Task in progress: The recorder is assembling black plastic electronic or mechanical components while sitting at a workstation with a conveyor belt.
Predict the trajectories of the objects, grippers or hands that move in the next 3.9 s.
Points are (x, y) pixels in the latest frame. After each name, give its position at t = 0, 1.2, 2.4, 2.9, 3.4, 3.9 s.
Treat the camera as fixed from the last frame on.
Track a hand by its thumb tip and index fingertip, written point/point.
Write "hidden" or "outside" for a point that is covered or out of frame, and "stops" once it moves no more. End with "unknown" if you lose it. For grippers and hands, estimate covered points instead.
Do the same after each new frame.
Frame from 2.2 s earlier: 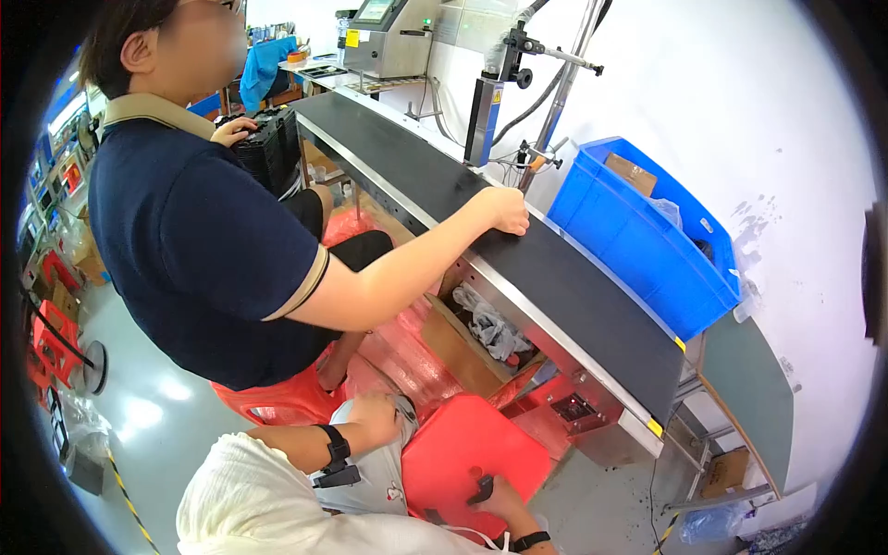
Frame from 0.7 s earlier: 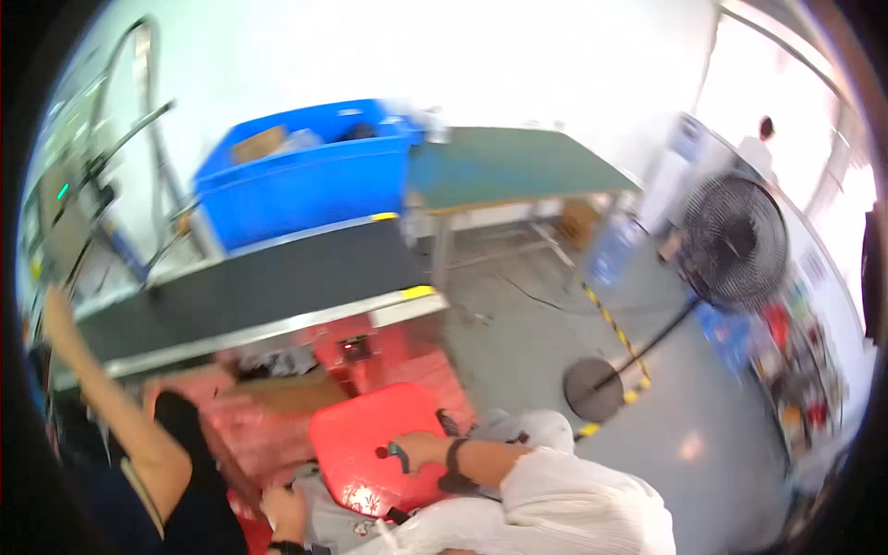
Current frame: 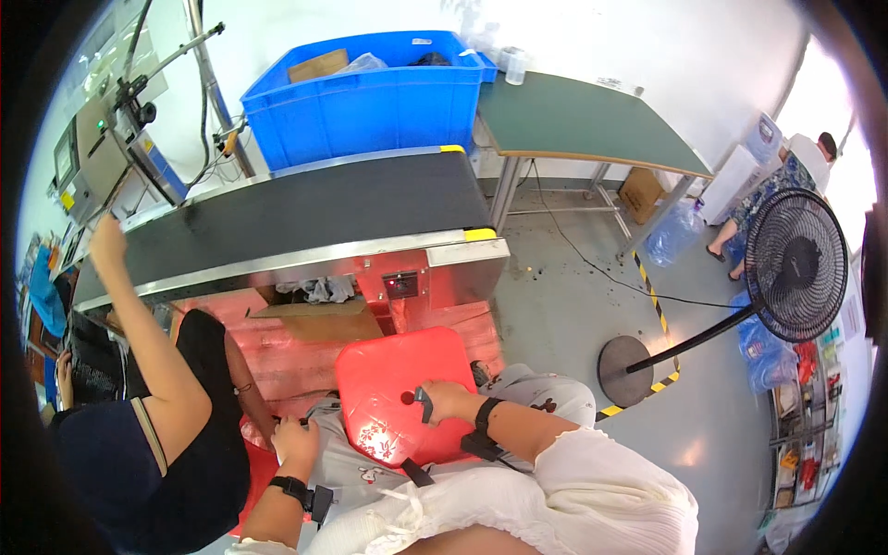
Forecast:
bunch of flat black plastic parts: (423, 404) (440, 395) (440, 396) (444, 397) (382, 351) (309, 173)
left hand: (310, 422)/(296, 423) (322, 419)/(310, 420) (318, 423)/(307, 424) (322, 422)/(308, 424) (326, 421)/(315, 421) (327, 418)/(316, 418)
right hand: (436, 428)/(425, 394) (447, 418)/(437, 377) (446, 424)/(436, 378) (448, 422)/(438, 381) (400, 373)/(360, 335) (325, 206)/(311, 161)

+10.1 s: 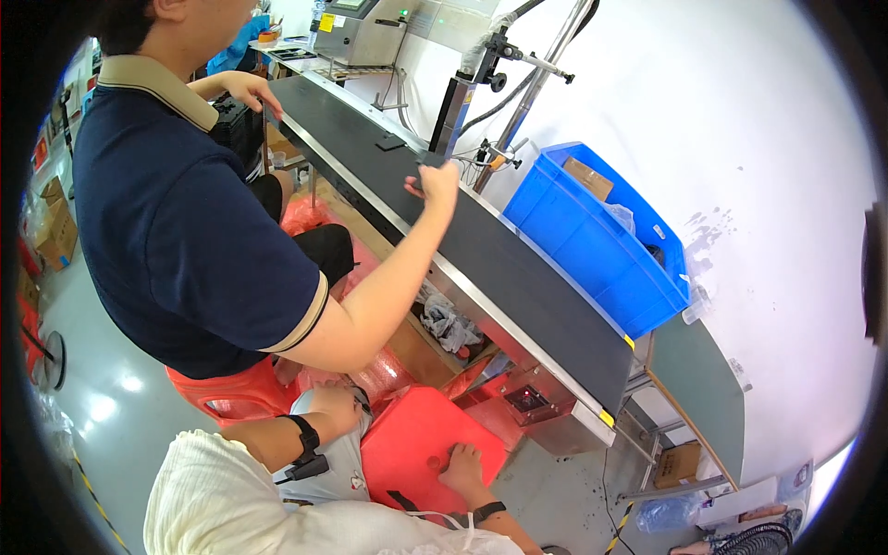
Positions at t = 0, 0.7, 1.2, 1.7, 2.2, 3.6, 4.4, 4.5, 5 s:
bunch of flat black plastic parts: (447, 459) (448, 458) (451, 459) (535, 373) (574, 265) (529, 296) (556, 348) (539, 360) (497, 410)
black tray with white label: hidden (220, 102) (220, 102) (220, 102) (220, 102) (220, 102) (461, 270) (462, 298) (469, 415)
left hand: (359, 407)/(348, 395) (359, 408)/(347, 396) (358, 407)/(347, 396) (360, 411)/(347, 399) (357, 413)/(343, 400) (360, 413)/(347, 403) (458, 287)/(460, 292) (451, 305)/(459, 301) (436, 388)/(457, 377)
right hand: (445, 474)/(459, 448) (443, 475)/(461, 448) (442, 476)/(461, 450) (528, 408)/(537, 344) (565, 285)/(583, 249) (539, 319)/(530, 279) (559, 378)/(556, 314) (543, 387)/(535, 323) (500, 438)/(487, 363)

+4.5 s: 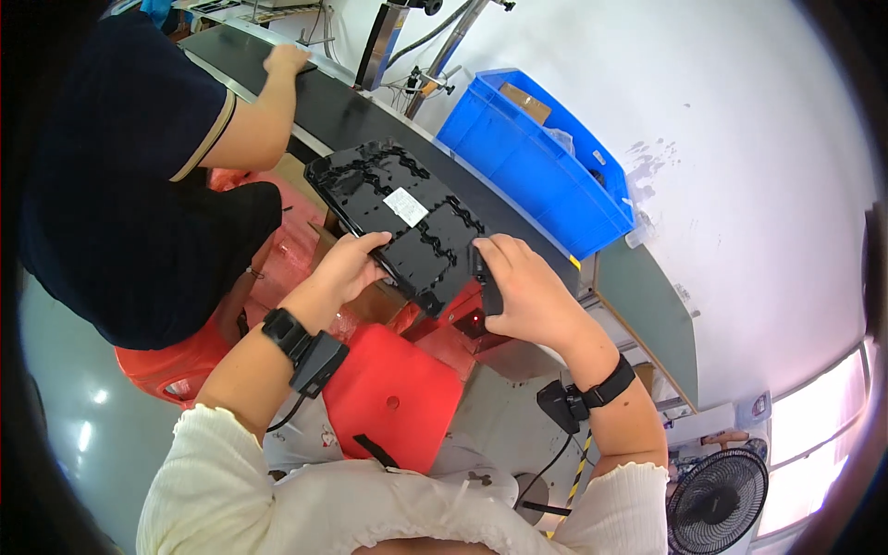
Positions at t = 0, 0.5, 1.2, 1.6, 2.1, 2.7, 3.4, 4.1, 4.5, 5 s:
bunch of flat black plastic parts: (487, 282) (451, 338) (497, 323) (511, 408) (526, 423) hidden hidden hidden hidden hidden
black tray with white label: (400, 222) (424, 341) (460, 415) (452, 406) (540, 430) (647, 316) (624, 278) stops
bunch of flat black plastic parts: hidden (320, 103) (320, 103) (320, 103) (320, 103) (320, 103) (320, 103) (583, 242) (556, 213) (509, 193)
left hand: (388, 233)/(396, 229) (384, 322)/(404, 308) (373, 396)/(404, 372) (364, 384)/(391, 360) (413, 371)/(440, 354) (366, 344)/(361, 317) (277, 354)/(265, 338) (276, 355)/(265, 338) (279, 358)/(267, 342) (281, 363)/(269, 345)
right hand: (494, 310)/(479, 243) (459, 368)/(433, 288) (493, 360)/(500, 279) (507, 444)/(513, 367) (555, 427)/(544, 405) (657, 359)/(653, 353) (621, 299)/(634, 315) (545, 263)/(561, 227) (521, 239)/(538, 208) (499, 226)/(510, 205)

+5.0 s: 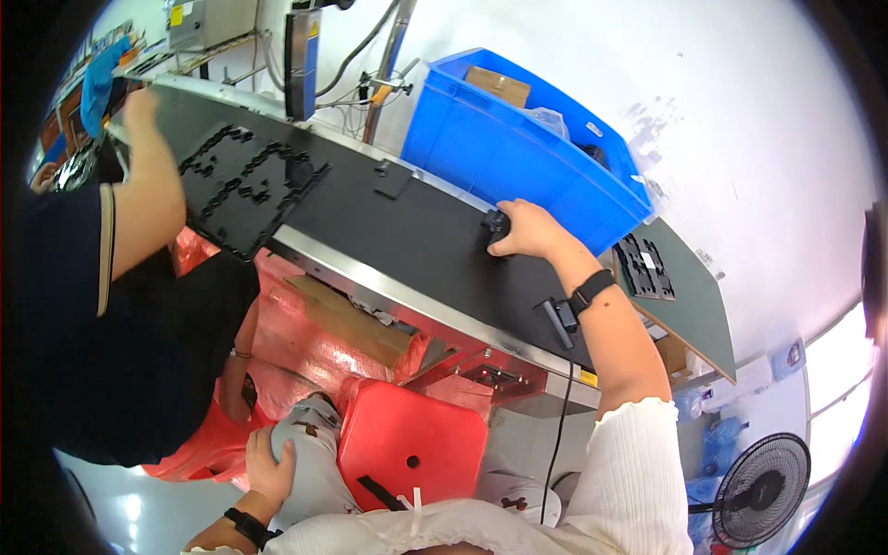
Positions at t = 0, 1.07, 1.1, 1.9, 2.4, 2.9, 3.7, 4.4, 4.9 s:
bunch of flat black plastic parts: (495, 226) (557, 251) (572, 256) (631, 273) (632, 281) stops
black molded plastic tray: (250, 189) (250, 189) (250, 189) (421, 309) (350, 413) (409, 459) stops
flat black plastic part: hidden hidden hidden (407, 177) (407, 177) (407, 177) (407, 177) (464, 430) (431, 426)
flat black plastic part: hidden hidden hidden (316, 150) (316, 150) (316, 150) (316, 150) (370, 338) (408, 428)
left hand: (288, 447)/(272, 429) (292, 387)/(287, 377) (291, 372)/(292, 365) (332, 331)/(336, 314) (259, 435)/(257, 395) (360, 452)/(355, 449) (385, 333)/(379, 327) (474, 244)/(463, 201) (415, 441)/(414, 396)
right hand: (495, 249)/(503, 217) (530, 271)/(551, 240) (545, 276)/(565, 246) (614, 273)/(638, 270) (638, 347)/(648, 330) (438, 475)/(457, 461) (542, 251)/(553, 212) (474, 431)/(467, 413) (434, 428)/(437, 409)

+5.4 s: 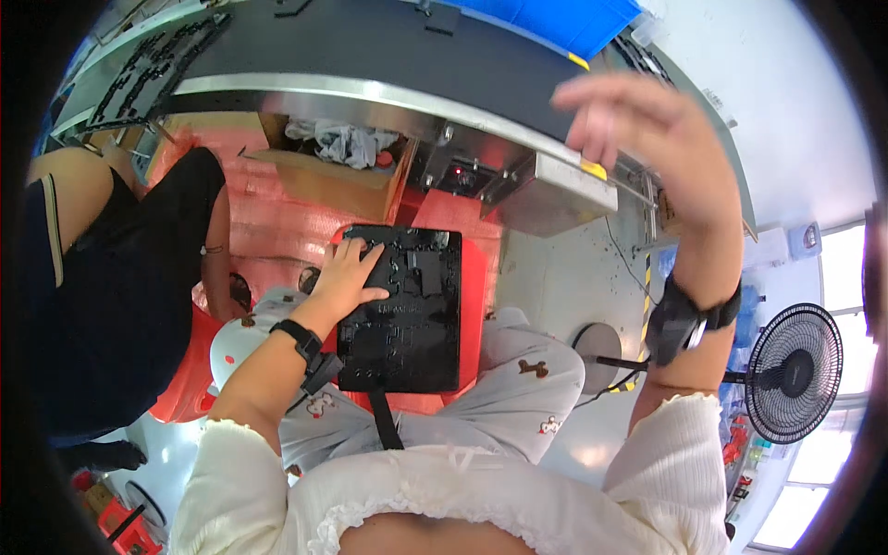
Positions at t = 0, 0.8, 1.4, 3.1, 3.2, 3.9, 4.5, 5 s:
flat black plastic part: (441, 19) (562, 63) (427, 339) (444, 345) (444, 345) hidden hidden hidden
flat black plastic part: (291, 7) hidden hidden (379, 333) (377, 332) hidden hidden hidden
black molded plastic tray: (157, 69) (157, 69) (157, 69) (626, 214) (647, 235) (417, 329) (409, 309) (429, 287)
flat black plastic part: hidden hidden hidden hidden hidden (441, 23) (441, 23) (607, 66)
left hand: (382, 297)/(380, 247) (420, 38)/(419, 5) (511, 110)/(504, 57) (409, 371)/(431, 342) (408, 373)/(429, 342) (360, 310)/(345, 303) (352, 313)/(345, 296) (461, 11)/outside
right hand: (591, 129)/(561, 106) (572, 71)/(563, 51) (432, 354)/(429, 331) (625, 201)/(636, 165) (650, 208)/(666, 175) (455, 340)/(460, 308) (533, 55)/(551, 23) (598, 69)/(596, 55)

